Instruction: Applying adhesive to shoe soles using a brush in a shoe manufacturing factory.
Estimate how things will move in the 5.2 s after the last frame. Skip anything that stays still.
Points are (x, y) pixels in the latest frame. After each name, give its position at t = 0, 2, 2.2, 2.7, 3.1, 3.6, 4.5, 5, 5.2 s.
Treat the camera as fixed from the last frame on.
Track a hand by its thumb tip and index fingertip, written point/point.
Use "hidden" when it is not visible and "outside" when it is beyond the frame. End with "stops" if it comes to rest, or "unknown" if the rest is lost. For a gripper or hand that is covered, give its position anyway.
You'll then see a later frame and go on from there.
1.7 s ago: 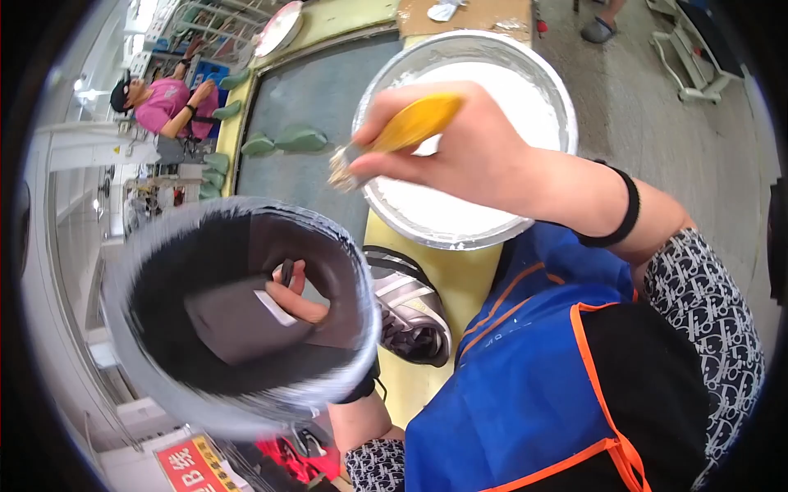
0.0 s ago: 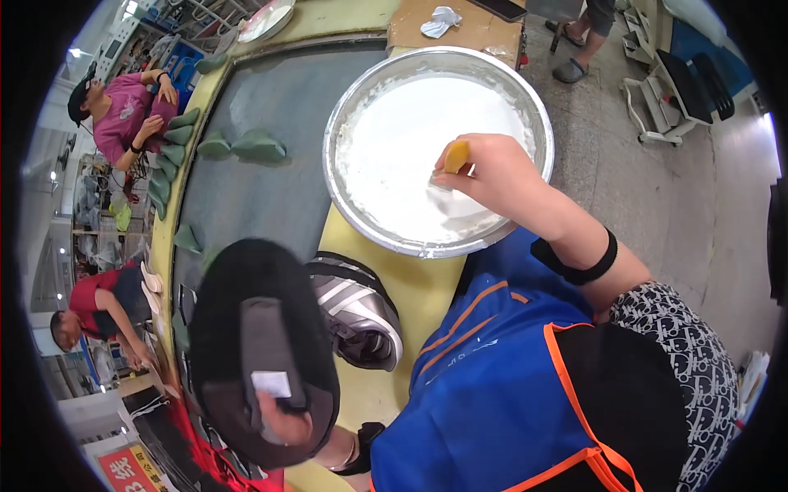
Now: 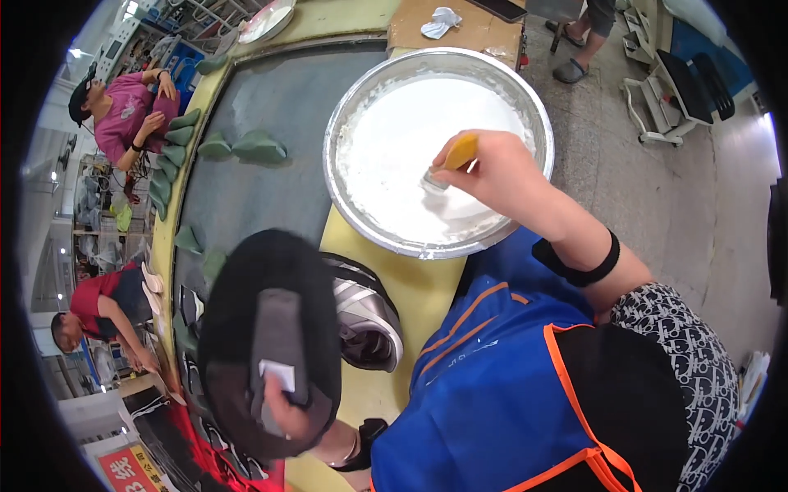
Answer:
yellow-handled glue brush: (452, 160) (426, 144) (426, 135) (411, 152) (427, 174) (498, 117) (457, 151) (463, 152) (478, 142)
gray striped shoe upper: (271, 342) (304, 189) (292, 192) (293, 323) (283, 312) (219, 275) (198, 273) stops
gray striped shoe upper: (366, 316) (366, 316) (366, 316) (366, 316) (366, 316) (366, 316) (342, 318) (344, 319) (326, 340)
left hand: (255, 391)/(253, 371) (311, 237)/(315, 240) (289, 226)/(303, 212) (193, 200)/(148, 186) (186, 214)/(125, 210) (228, 287)/(229, 278) (375, 360)/(344, 314) (352, 357)/(327, 326) (319, 376)/(285, 354)
right hand: (442, 177)/(451, 167) (406, 157)/(435, 148) (403, 164)/(438, 144) (391, 179)/(415, 181) (403, 196)/(434, 202) (493, 104)/(495, 113) (450, 164)/(457, 155) (447, 163)/(451, 149) (463, 155)/(461, 136)

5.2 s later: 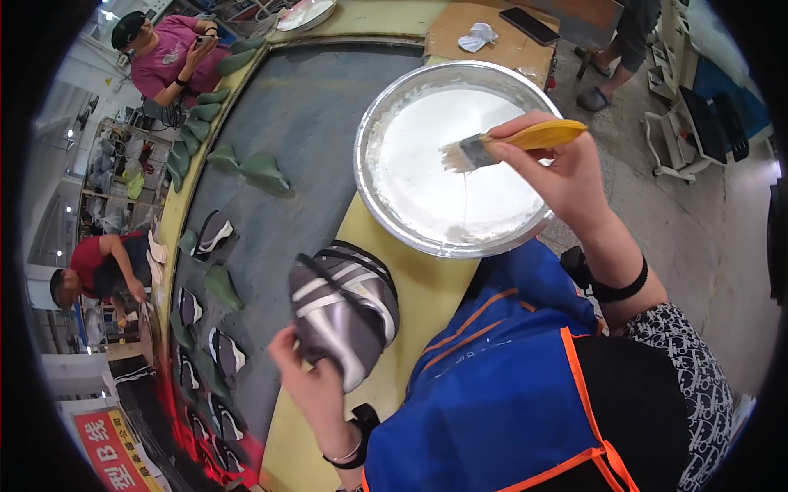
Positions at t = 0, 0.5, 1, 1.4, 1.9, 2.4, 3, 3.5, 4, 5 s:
yellow-handled glue brush: (512, 143) (496, 143) (481, 169) (502, 139) (482, 122) (460, 137) (437, 149) (433, 144) (458, 166) (517, 93)
gray striped shoe upper: (335, 322) (384, 288) (384, 281) (354, 247) (367, 231) (349, 198) (318, 173) (271, 211) (258, 251) (250, 289)
left hand: (321, 359)/(290, 331) (359, 308)/(370, 292) (360, 286)/(360, 259) (377, 282)/(376, 273) (382, 265)/(383, 269) (361, 235)/(358, 236) (272, 207)/(300, 185) (315, 187)/(298, 161) (296, 187)/(277, 167) (260, 312)/(259, 298)
right hand: (497, 152)/(497, 136) (482, 157)/(483, 142) (477, 186)/(475, 174) (479, 152)/(485, 142) (464, 133)/(481, 135) (445, 151)/(461, 155) (421, 167)/(452, 158) (417, 167)/(448, 161) (430, 173)/(453, 184) (528, 84)/(516, 81)

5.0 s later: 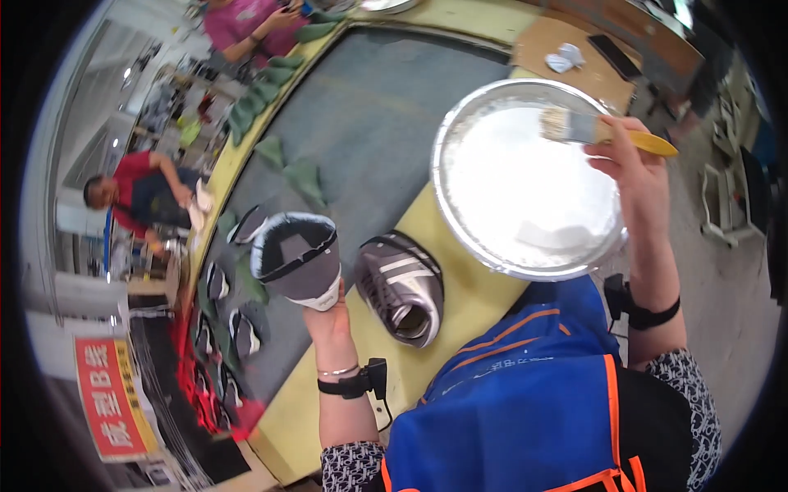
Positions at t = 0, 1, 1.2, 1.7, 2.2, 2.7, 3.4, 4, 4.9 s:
yellow-handled glue brush: (603, 132) (565, 183) (567, 191) (573, 181) (568, 186) (580, 146) (557, 171) (543, 155) (576, 184)
gray striped shoe upper: (298, 258) (304, 283) stops
gray striped shoe upper: (401, 289) (403, 282) (381, 298) (422, 274) (445, 265) (456, 243) (416, 179) (367, 220) (295, 143)
left hand: (302, 282)/(304, 268) (396, 310)/(384, 273) (364, 320)/(352, 284) (395, 295)/(414, 275) (436, 283)/(451, 255) (462, 281)/(462, 268) (440, 222)/(444, 227) (433, 185)/(414, 148) (351, 160)/(342, 149)
right hand: (615, 126)/(604, 119) (556, 190)/(563, 181) (557, 203)/(561, 192) (553, 194)/(560, 180) (553, 198)/(559, 188) (560, 158)/(568, 152) (538, 183)/(559, 182) (531, 174)/(548, 173) (563, 194)/(574, 202)

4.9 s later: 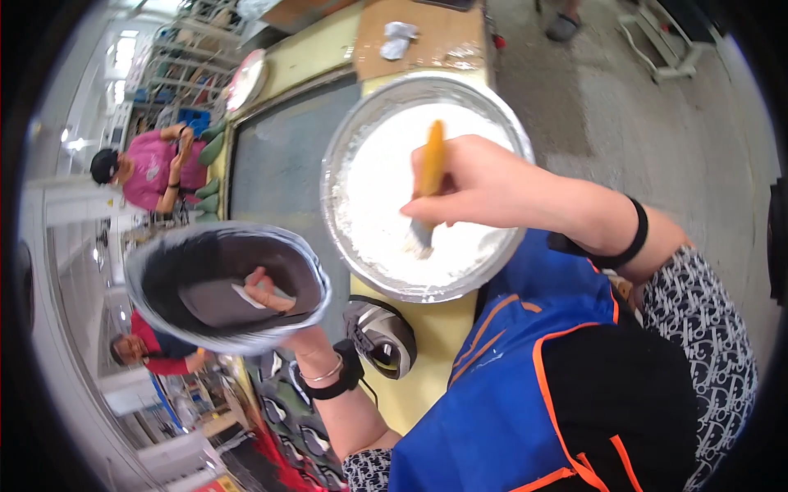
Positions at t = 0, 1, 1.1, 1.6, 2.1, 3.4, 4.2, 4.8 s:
yellow-handled glue brush: (428, 187) (455, 166) (450, 171) (429, 184) (388, 256) (422, 236) (363, 238) (413, 217)
gray striped shoe upper: (228, 287) (250, 297) stops
gray striped shoe upper: (380, 336) (380, 336) (377, 337) (340, 344) (408, 320) (337, 286) (315, 324) (314, 353)
left hand: (264, 281)/(257, 273) (318, 347)/(297, 325) (380, 358)/(342, 329) (348, 353)/(317, 343) (382, 335)/(403, 315) (371, 309)/(375, 301) (364, 284)/(330, 279) (324, 279)/(300, 263)
right hand: (417, 210)/(439, 204) (442, 171)/(450, 166) (442, 182)/(449, 172) (419, 203)/(417, 183) (389, 267)/(382, 255) (409, 244)/(425, 238) (360, 262)/(378, 234) (385, 261)/(417, 253)

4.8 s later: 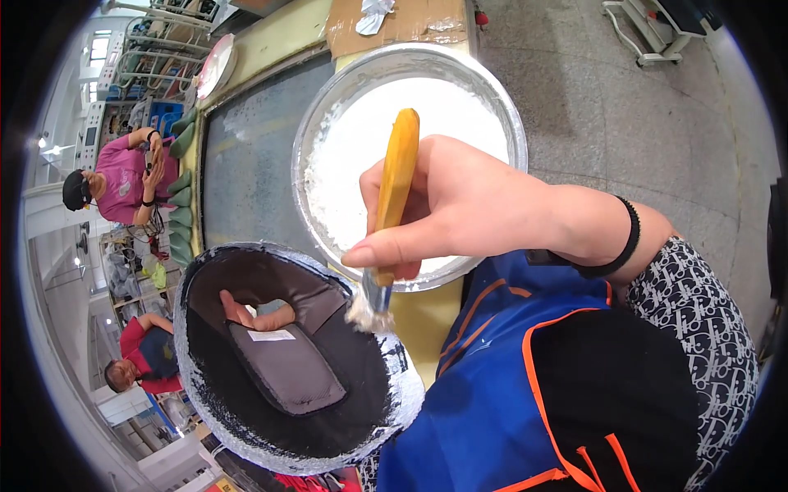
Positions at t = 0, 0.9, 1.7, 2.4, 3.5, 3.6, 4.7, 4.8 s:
yellow-handled glue brush: (390, 215) (403, 167) (466, 107) (450, 105) (433, 148) (433, 149) (383, 198) (401, 185)
gray striped shoe upper: (295, 357) (297, 289) (281, 331) (280, 364) stops
gray striped shoe upper: hidden hidden (388, 441) (385, 435) (411, 329) (410, 331) (386, 278) (367, 282)
stack of gray shoe uppers: hidden hidden (372, 425) (374, 417) (372, 320) (371, 323) (397, 409) (397, 409)
left hand: (299, 278)/(273, 262) (334, 323)/(329, 305) (299, 353)/(297, 346) (372, 438)/(340, 441) (399, 397)/(385, 365) (396, 400)/(380, 368) (354, 313)/(375, 302) (341, 319)/(357, 297)
right hand: (361, 266)/(397, 254) (380, 177)/(373, 162) (461, 100)/(468, 103) (448, 91)/(452, 101) (425, 142)/(431, 142) (423, 143)/(430, 142) (382, 213)/(379, 198) (399, 203)/(396, 190)

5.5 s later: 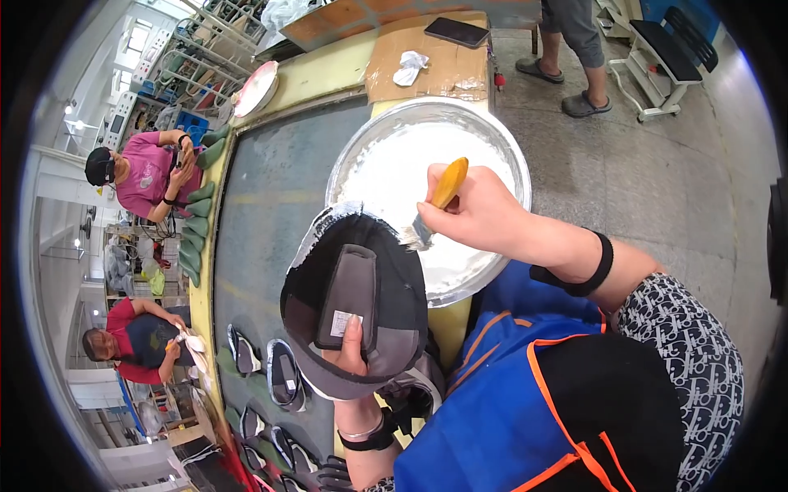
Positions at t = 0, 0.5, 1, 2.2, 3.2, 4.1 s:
yellow-handled glue brush: (437, 202) (438, 178) (398, 173) (367, 222) (448, 175) (455, 185)
gray striped shoe upper: (355, 301) (369, 302) (359, 292) (324, 321) (240, 301) (232, 273)
left hand: (351, 320)/(339, 298) (360, 319)/(348, 298) (377, 324)/(381, 320) (330, 295)/(300, 275) (268, 323)/(263, 315) (333, 355)/(312, 328)
right hand: (423, 205)/(440, 201) (422, 184)/(437, 179) (386, 184)/(400, 176) (357, 246)/(386, 227) (439, 167)/(443, 168) (443, 192)/(442, 180)

